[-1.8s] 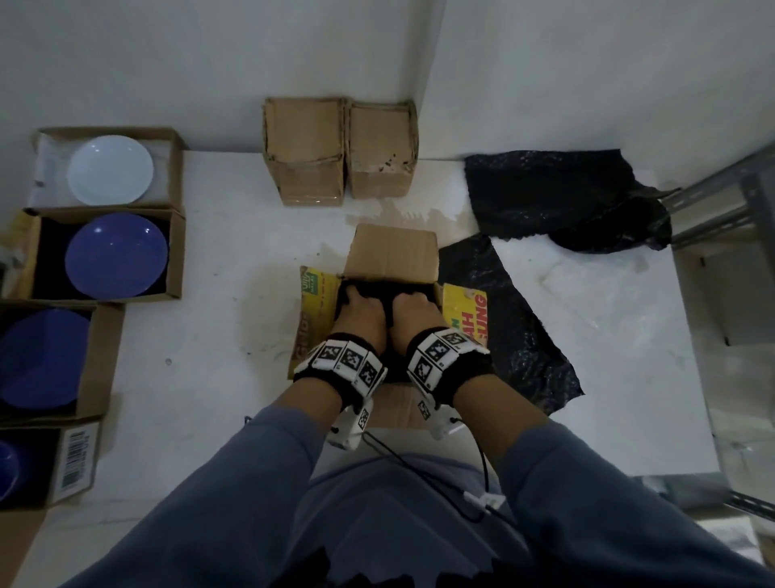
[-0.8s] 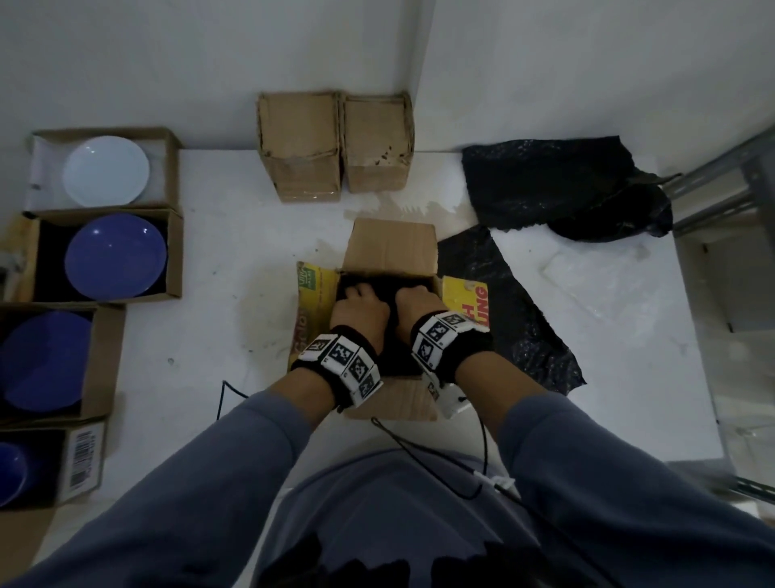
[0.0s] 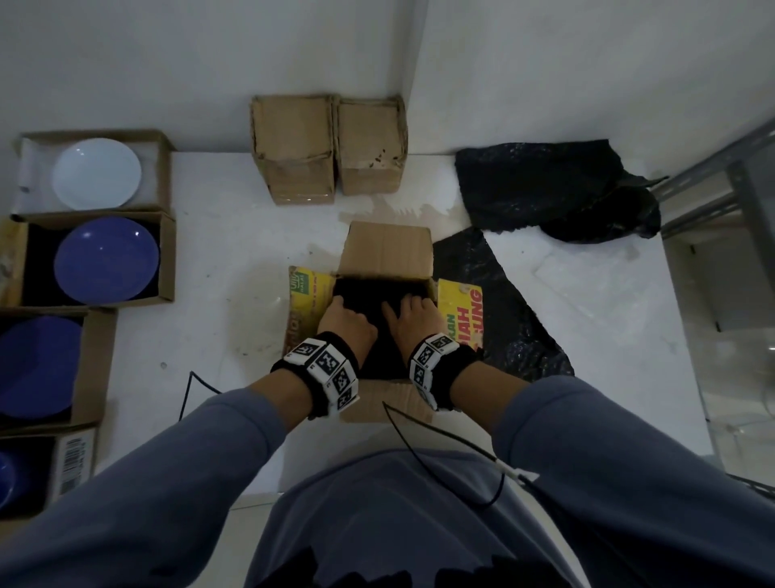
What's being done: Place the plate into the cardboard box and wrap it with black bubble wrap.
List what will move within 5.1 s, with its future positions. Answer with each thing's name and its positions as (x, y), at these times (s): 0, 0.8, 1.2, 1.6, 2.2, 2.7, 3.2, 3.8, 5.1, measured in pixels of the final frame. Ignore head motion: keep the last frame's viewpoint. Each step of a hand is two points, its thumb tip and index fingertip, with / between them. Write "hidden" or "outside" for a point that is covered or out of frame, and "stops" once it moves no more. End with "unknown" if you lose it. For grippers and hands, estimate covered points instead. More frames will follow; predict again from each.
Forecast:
cardboard box with yellow printed flaps: (384, 326) (384, 326) (384, 326) (384, 326) (383, 326) (372, 331) (374, 340) (370, 351) (372, 348)
black bubble wrap sheet: (383, 326) (380, 327) (381, 327) (381, 327) (381, 328) (370, 332) (372, 333) (371, 348) (368, 348)
left hand: (360, 337)/(355, 339) (364, 325)/(373, 298) (369, 319)/(378, 287) (370, 326)/(382, 278) (376, 322)/(377, 280) (354, 318)/(371, 290) (347, 404)/(354, 402) (347, 371)/(358, 320) (358, 341)/(363, 306)
right hand: (393, 324)/(384, 294) (396, 330)/(389, 301) (390, 326)/(383, 289) (391, 318)/(389, 279) (390, 314)/(390, 285) (397, 331)/(393, 320) (396, 374)/(408, 368) (388, 343)/(390, 327) (382, 343)/(385, 319)

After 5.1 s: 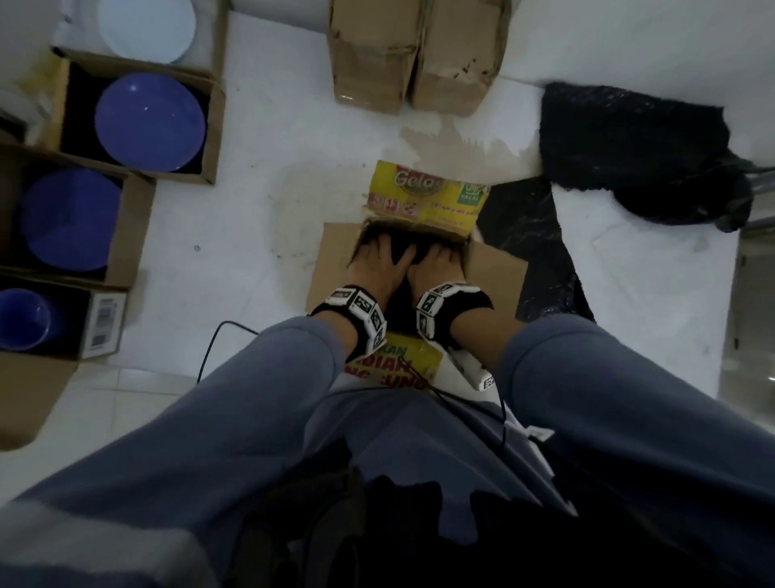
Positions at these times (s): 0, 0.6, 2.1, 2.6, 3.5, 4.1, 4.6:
cardboard box with yellow printed flaps: (407, 279) (407, 279) (405, 290) (407, 297) (409, 288) (405, 284) (383, 294)
left hand: (396, 270)/(409, 235) (402, 267)/(399, 226) (412, 370)/(393, 332) (352, 301)/(318, 267) (354, 348)/(362, 321) (348, 293)/(345, 274) (347, 276)/(340, 281)
right hand: (419, 278)/(426, 254) (416, 267)/(421, 255) (469, 283)/(479, 260) (456, 303)/(478, 279) (440, 361)/(443, 347) (465, 249)/(484, 222) (409, 326)/(413, 294)

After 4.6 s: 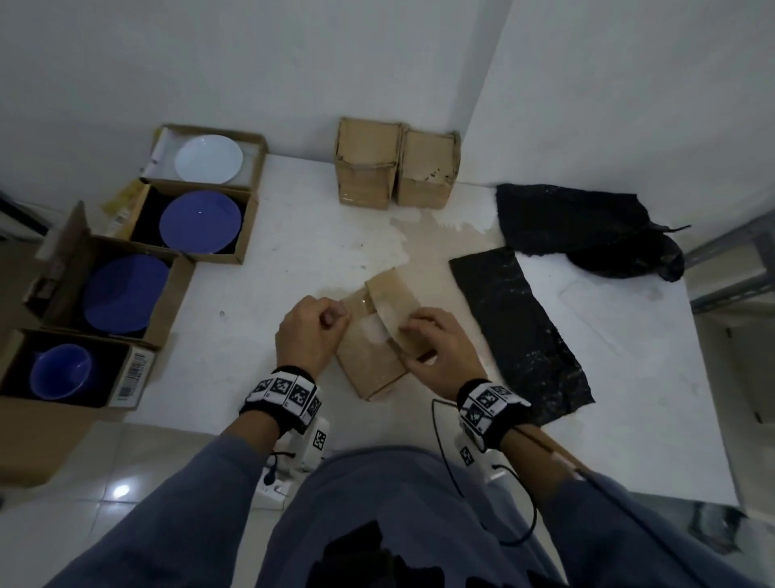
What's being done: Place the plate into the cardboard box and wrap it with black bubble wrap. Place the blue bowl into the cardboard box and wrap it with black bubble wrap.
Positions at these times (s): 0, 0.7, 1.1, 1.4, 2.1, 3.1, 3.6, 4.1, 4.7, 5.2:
cardboard box with yellow printed flaps: (379, 333) (377, 330) (374, 328) (362, 290) (361, 278) (294, 178) (299, 151) stops
left hand: (348, 317)/(343, 320) (379, 341)/(382, 341) (379, 401)/(377, 347) (352, 352)/(363, 300) (356, 311)/(323, 260) (286, 217)/(306, 182) (297, 176)/(309, 153) unknown
right hand: (403, 357)/(404, 329) (401, 370)/(403, 337) (384, 382)/(402, 336) (385, 360)/(385, 304) (389, 309)/(403, 272) (370, 330)/(380, 282) (374, 332)/(379, 280) unknown

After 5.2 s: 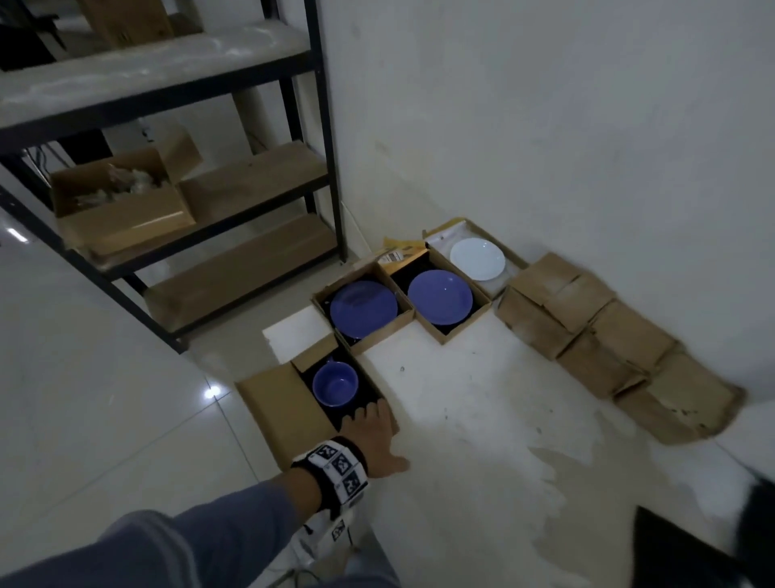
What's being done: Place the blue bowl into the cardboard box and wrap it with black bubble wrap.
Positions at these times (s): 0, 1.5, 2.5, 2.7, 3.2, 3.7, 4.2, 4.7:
black bubble wrap strip: (678, 558) outside (623, 497) (628, 493) (625, 529) (611, 519) stops
small brown box with barcode label: hidden (611, 517) (670, 514) stops

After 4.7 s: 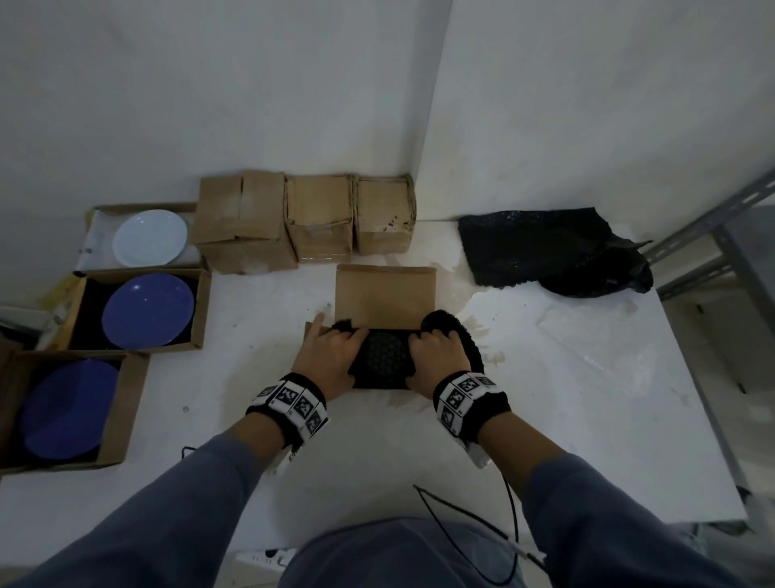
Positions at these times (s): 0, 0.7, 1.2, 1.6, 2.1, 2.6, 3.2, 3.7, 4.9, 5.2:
left hand: (348, 385)/(358, 340) (370, 384)/(381, 338) (368, 379)/(379, 328) (375, 364)/(371, 342) (373, 346)/(368, 363) (383, 348)/(350, 339) (396, 345)/(353, 338) (385, 346)/(369, 350) (400, 338)/(368, 352) (376, 320)/(371, 343)
right hand: (409, 373)/(415, 345) (395, 380)/(394, 341) (400, 371)/(401, 346) (393, 368)/(404, 347) (371, 363)/(400, 345) (376, 360)/(420, 332) (379, 361)/(416, 342) (372, 363)/(420, 334) (374, 372)/(421, 341) (370, 362)/(422, 339)

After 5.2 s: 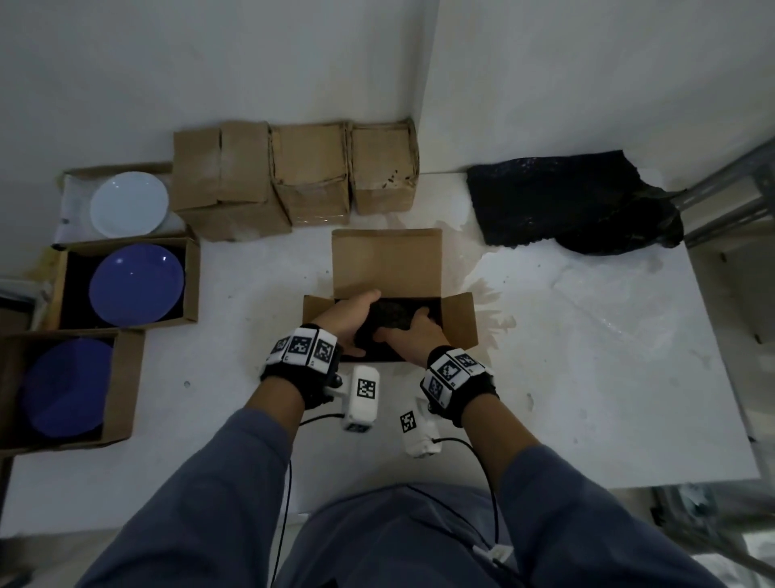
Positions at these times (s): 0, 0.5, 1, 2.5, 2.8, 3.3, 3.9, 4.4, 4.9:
left hand: (378, 290)/(373, 313) (381, 316)/(365, 317) (328, 321)/(313, 303) (354, 369)/(347, 324) (351, 367)/(343, 328) (353, 352)/(336, 340) (384, 325)/(377, 292) (382, 326)/(378, 300) (402, 355)/(379, 301)
right hand: (372, 334)/(428, 306) (370, 332)/(427, 304) (450, 332)/(461, 294) (427, 358)/(442, 308) (427, 358)/(440, 313) (426, 351)/(434, 330) (392, 325)/(394, 294) (393, 322)/(395, 299) (396, 317)/(394, 297)

